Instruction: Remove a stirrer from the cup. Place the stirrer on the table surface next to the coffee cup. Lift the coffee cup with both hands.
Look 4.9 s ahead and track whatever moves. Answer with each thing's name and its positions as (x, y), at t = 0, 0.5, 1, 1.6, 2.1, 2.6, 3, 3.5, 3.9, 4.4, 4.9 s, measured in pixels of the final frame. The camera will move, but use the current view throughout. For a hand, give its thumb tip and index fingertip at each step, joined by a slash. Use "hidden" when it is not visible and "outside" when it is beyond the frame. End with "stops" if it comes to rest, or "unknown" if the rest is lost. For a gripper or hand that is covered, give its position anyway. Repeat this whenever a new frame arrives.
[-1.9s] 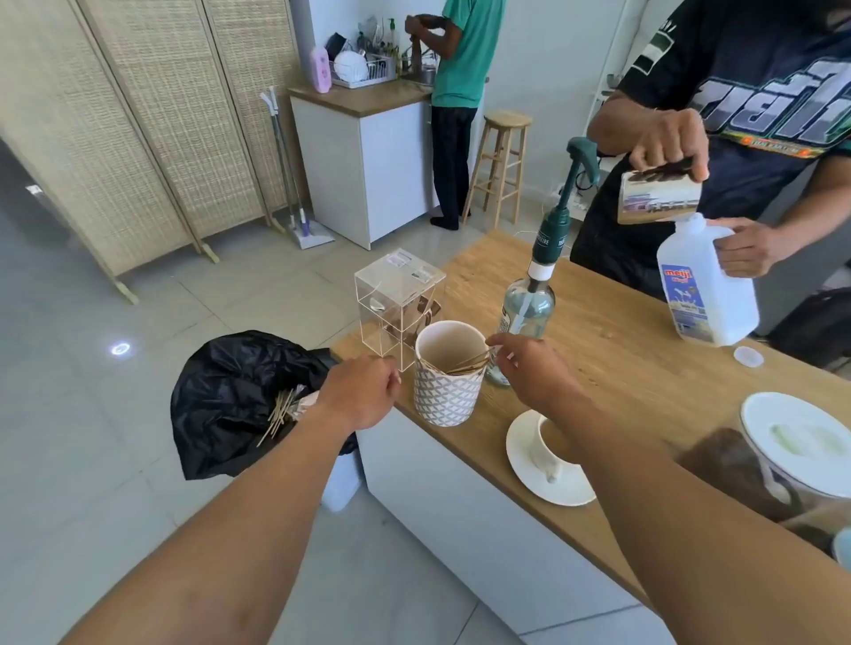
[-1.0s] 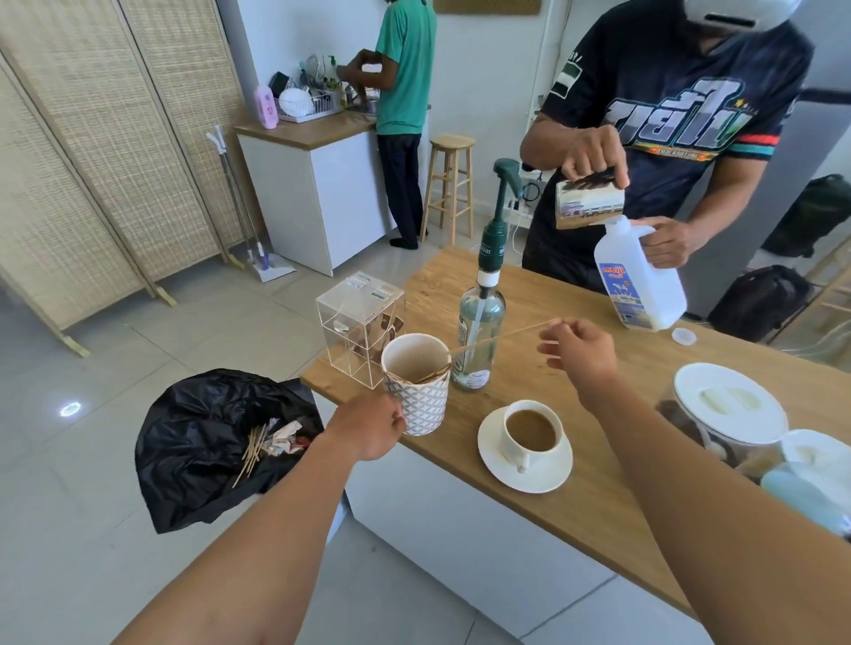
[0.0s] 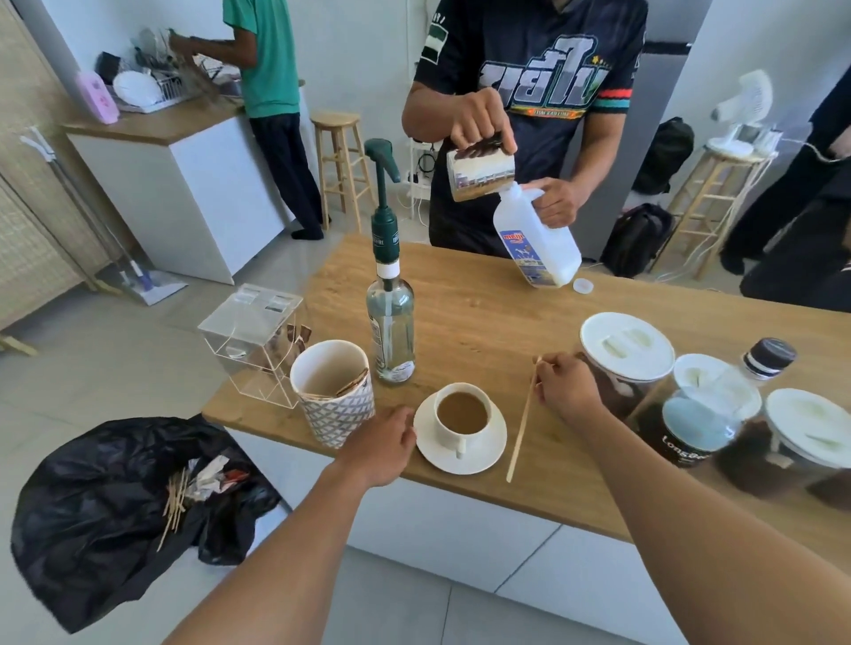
wooden stirrer: (524, 419) (507, 447) (497, 447) (488, 449) (486, 442) stops
white coffee cup: (461, 418) (461, 418) (461, 418) (461, 418) (461, 418) (462, 417) (463, 416) (465, 381) (464, 315) (430, 257) (402, 243)
left hand: (414, 423)/(413, 406) (419, 426)/(420, 401) (422, 436)/(424, 410) (421, 437)/(424, 412) (433, 442)/(430, 400) (457, 445)/(449, 392) (472, 446)/(457, 394) (467, 415)/(454, 366) (464, 343)/(452, 299) (424, 279)/(423, 238) (388, 273)/(392, 229)
right hand: (544, 361)/(535, 365) (523, 391)/(518, 391) (512, 394)/(506, 395) (497, 395)/(493, 394) (502, 420)/(508, 402) (469, 447)/(479, 393) (458, 446)/(472, 398) (461, 414)/(473, 371) (457, 349)/(481, 304) (418, 293)/(430, 238) (387, 281)/(402, 223)

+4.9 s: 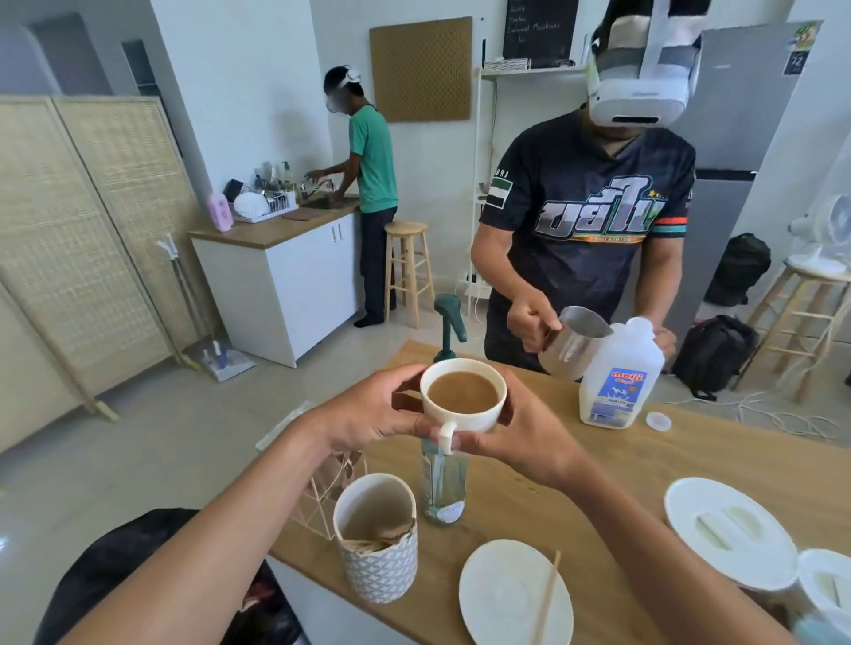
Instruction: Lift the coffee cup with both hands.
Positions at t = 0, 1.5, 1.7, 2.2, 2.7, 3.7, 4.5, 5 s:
white coffee cup: (463, 398) (461, 394) (462, 393) (460, 393) (459, 399) (470, 395) (492, 437) (525, 485)
left hand: (446, 432)/(453, 378) (459, 304)/(465, 322) (459, 306)/(464, 325) (460, 307)/(464, 325) (459, 310)/(463, 328) (472, 277)/(462, 306) (444, 432)/(459, 393) (511, 528)/(516, 448)
right hand: (445, 443)/(464, 373) (446, 433)/(462, 368) (446, 432)/(462, 368) (444, 434)/(460, 367) (443, 442)/(459, 372) (453, 442)/(475, 369) (471, 489)/(499, 408) (508, 540)/(534, 454)

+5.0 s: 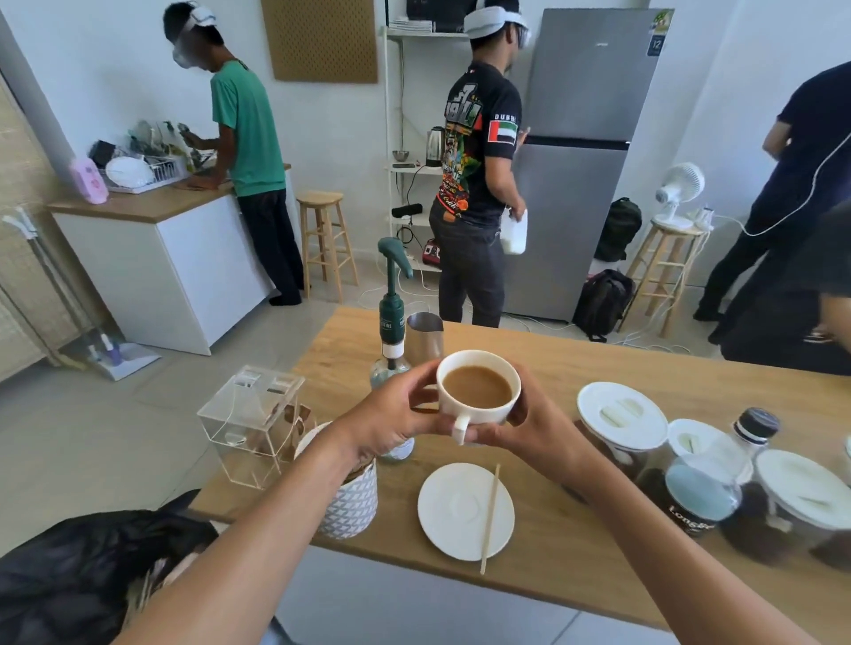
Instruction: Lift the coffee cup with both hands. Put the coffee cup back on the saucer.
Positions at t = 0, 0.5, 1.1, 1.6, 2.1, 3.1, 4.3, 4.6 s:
white coffee cup: (476, 392) (492, 424) (479, 465) (471, 483) (469, 493) stops
left hand: (468, 426)/(464, 367) (485, 458)/(481, 398) (473, 503)/(463, 444) (474, 513)/(465, 451) (472, 520)/(464, 460) (464, 521)/(457, 465) (435, 509)/(432, 463) (430, 493)/(425, 468)
right hand: (466, 437)/(480, 368) (493, 472)/(501, 398) (480, 505)/(485, 439) (472, 517)/(477, 458) (475, 529)/(473, 473) (470, 527)/(474, 465) (498, 528)/(513, 478) (517, 506)/(515, 491)

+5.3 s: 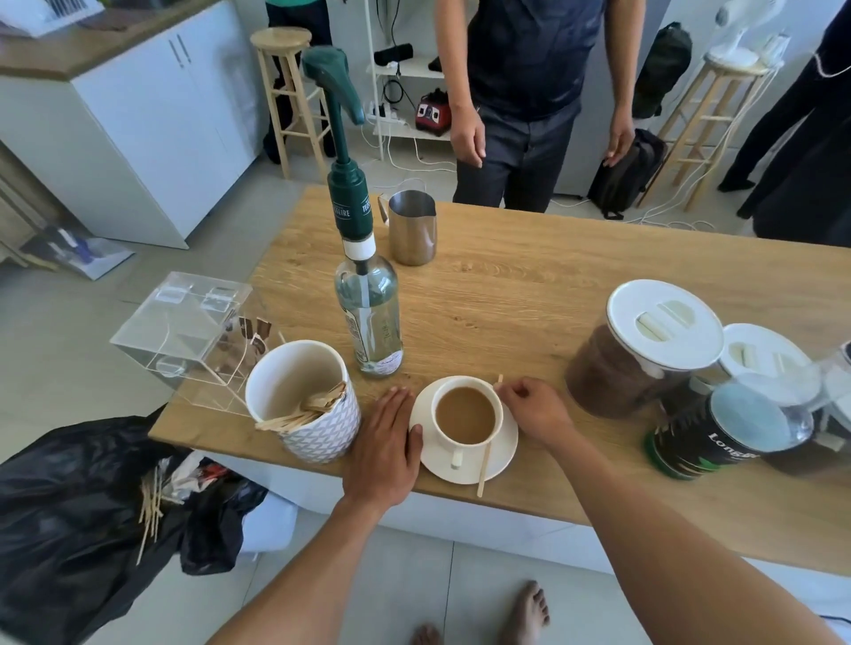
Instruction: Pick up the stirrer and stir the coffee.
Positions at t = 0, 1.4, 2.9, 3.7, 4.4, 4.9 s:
wooden stirrer: (489, 436) (499, 387) (498, 394) (501, 402) (496, 408) (502, 406)
right hand: (497, 381)/(503, 405) (533, 339)/(526, 348) (525, 369)/(513, 384) (525, 365)/(518, 381) (522, 380)/(512, 393) (530, 375)/(518, 388)

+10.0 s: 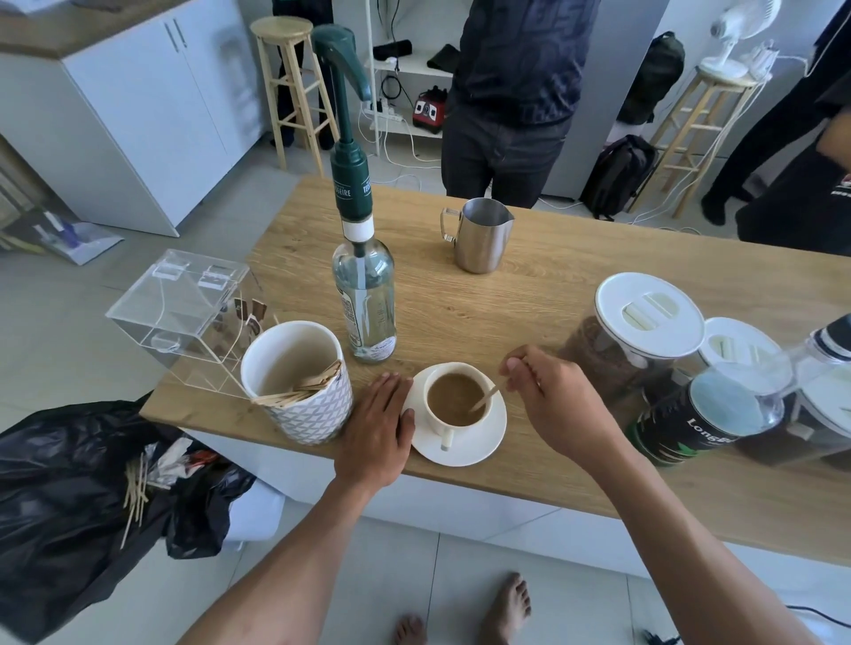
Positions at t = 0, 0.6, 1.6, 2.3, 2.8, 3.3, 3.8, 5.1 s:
wooden stirrer: (491, 394) (489, 388) (486, 389) (491, 389) (479, 386) (493, 405) (487, 381) (481, 377)
right hand: (511, 362)/(505, 375) (512, 359)/(504, 371) (509, 358)/(499, 372) (518, 356)/(509, 369) (502, 371)/(489, 375) (523, 376)/(508, 386) (515, 364)/(504, 374) (513, 360)/(498, 369)

